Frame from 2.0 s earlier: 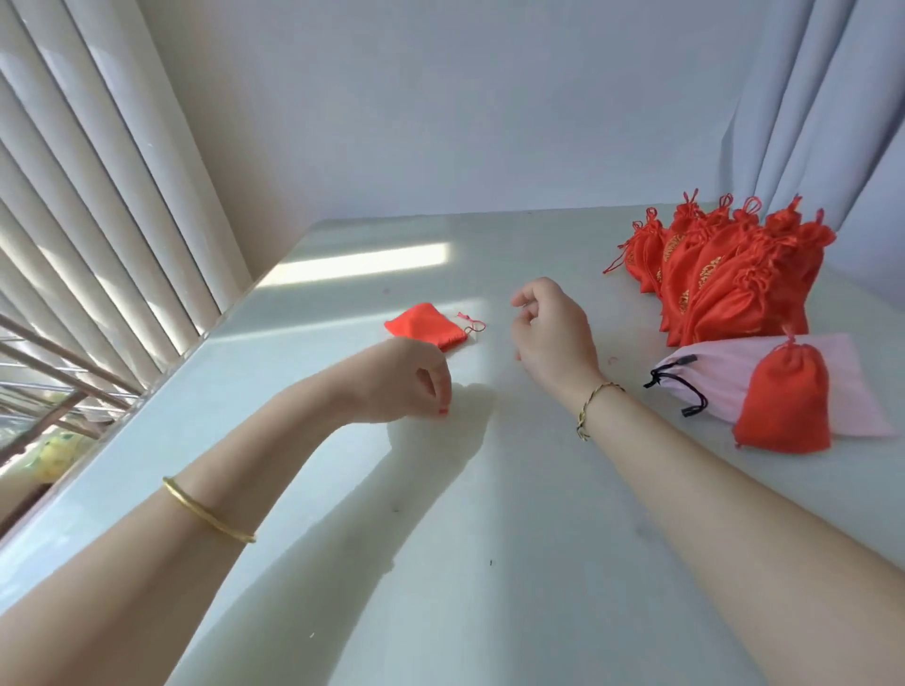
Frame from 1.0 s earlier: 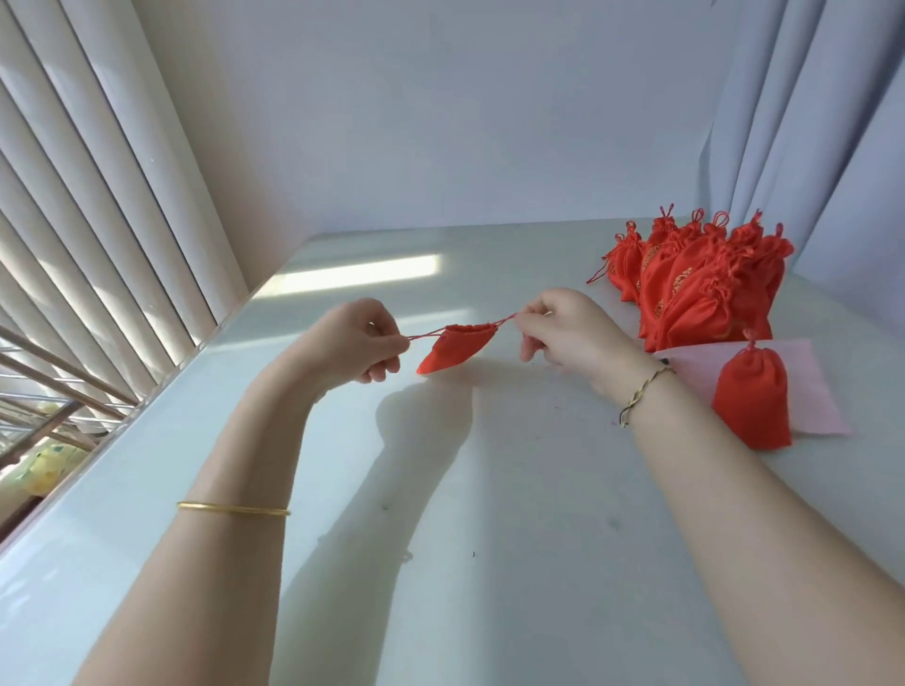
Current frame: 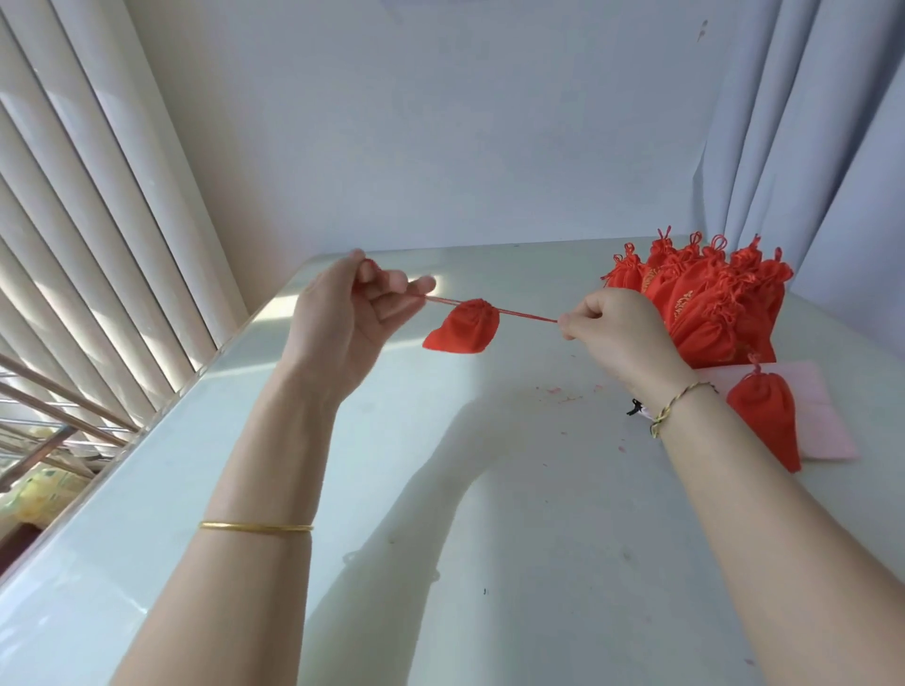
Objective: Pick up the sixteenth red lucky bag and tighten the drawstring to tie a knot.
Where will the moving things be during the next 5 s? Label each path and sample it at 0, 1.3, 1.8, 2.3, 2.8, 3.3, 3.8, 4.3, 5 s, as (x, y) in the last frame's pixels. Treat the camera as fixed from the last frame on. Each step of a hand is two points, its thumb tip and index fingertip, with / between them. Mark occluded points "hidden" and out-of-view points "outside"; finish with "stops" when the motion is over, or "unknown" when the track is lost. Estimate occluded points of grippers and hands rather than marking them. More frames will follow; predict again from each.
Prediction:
small red drawstring pouch: (465, 328) (485, 381) (484, 383) (484, 384) (483, 386) (470, 372) (464, 362) (488, 428) (480, 409)
left hand: (365, 257)/(368, 278) (465, 315)/(479, 320) (472, 346)/(475, 331) (464, 321)/(497, 285) (478, 319)/(486, 288) (442, 297)/(457, 299) (420, 281)/(419, 284) (485, 337)/(492, 346) (467, 318)/(471, 327)
right hand: (567, 318)/(568, 336) (485, 317)/(486, 325) (478, 339)/(475, 331) (480, 315)/(466, 321) (482, 325)/(480, 328) (509, 304)/(521, 326) (528, 325)/(533, 342) (500, 280)/(494, 303) (474, 342)/(486, 325)

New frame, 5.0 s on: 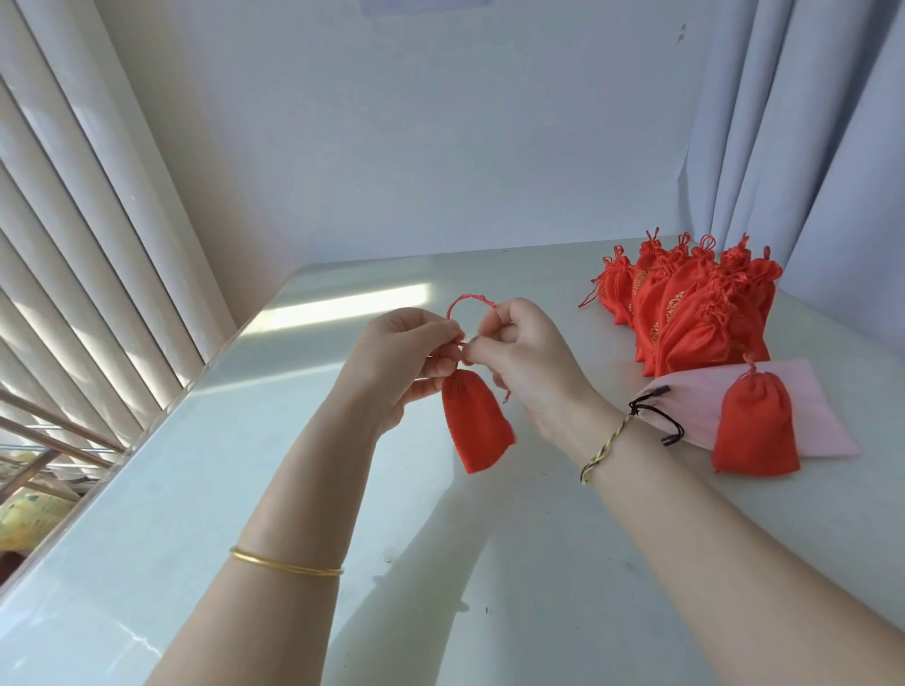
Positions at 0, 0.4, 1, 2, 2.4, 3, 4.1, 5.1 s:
small red drawstring pouch: (475, 420) (465, 422) (460, 417) (457, 409) (467, 417) (472, 411) (475, 398) (494, 388)
left hand: (459, 327)/(464, 336) (453, 333)/(460, 337) (447, 327)/(449, 339) (440, 327)/(426, 313) (459, 348)/(462, 292) (449, 332)/(485, 270) (474, 329)/(470, 335) (454, 349)/(461, 363)
right hand: (467, 351)/(478, 333) (454, 349)/(456, 343) (437, 356)/(451, 342) (468, 343)/(462, 351) (474, 344)/(466, 348) (478, 340)/(470, 345) (475, 335)/(502, 343) (507, 325)/(517, 325)

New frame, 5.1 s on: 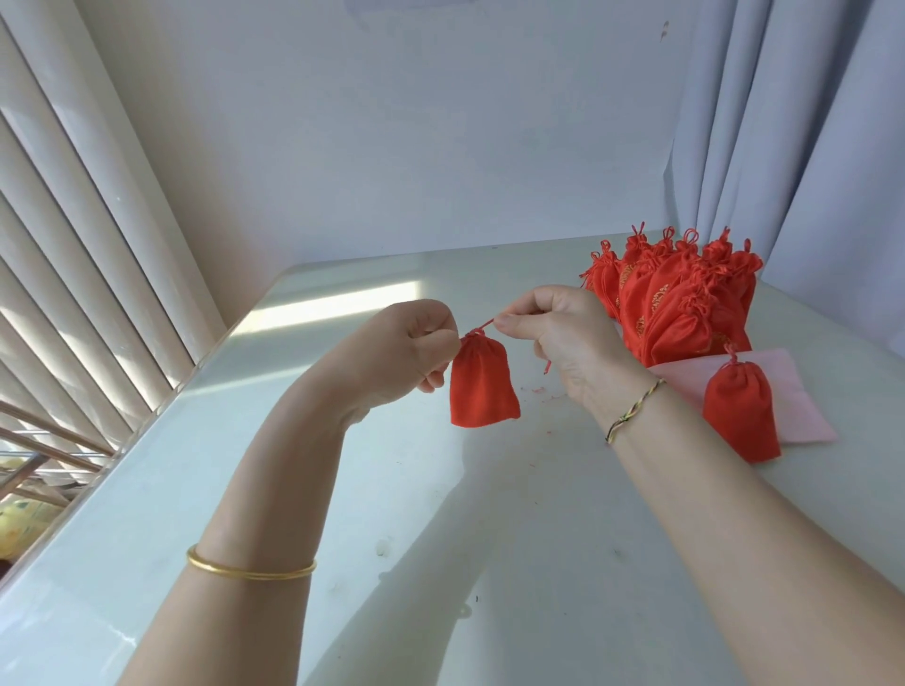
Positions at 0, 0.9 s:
small red drawstring pouch: (482, 382) (750, 428)
left hand: (442, 344)/(449, 358) (728, 383)/(710, 391)
right hand: (495, 320)/(504, 319) (758, 436)/(760, 410)

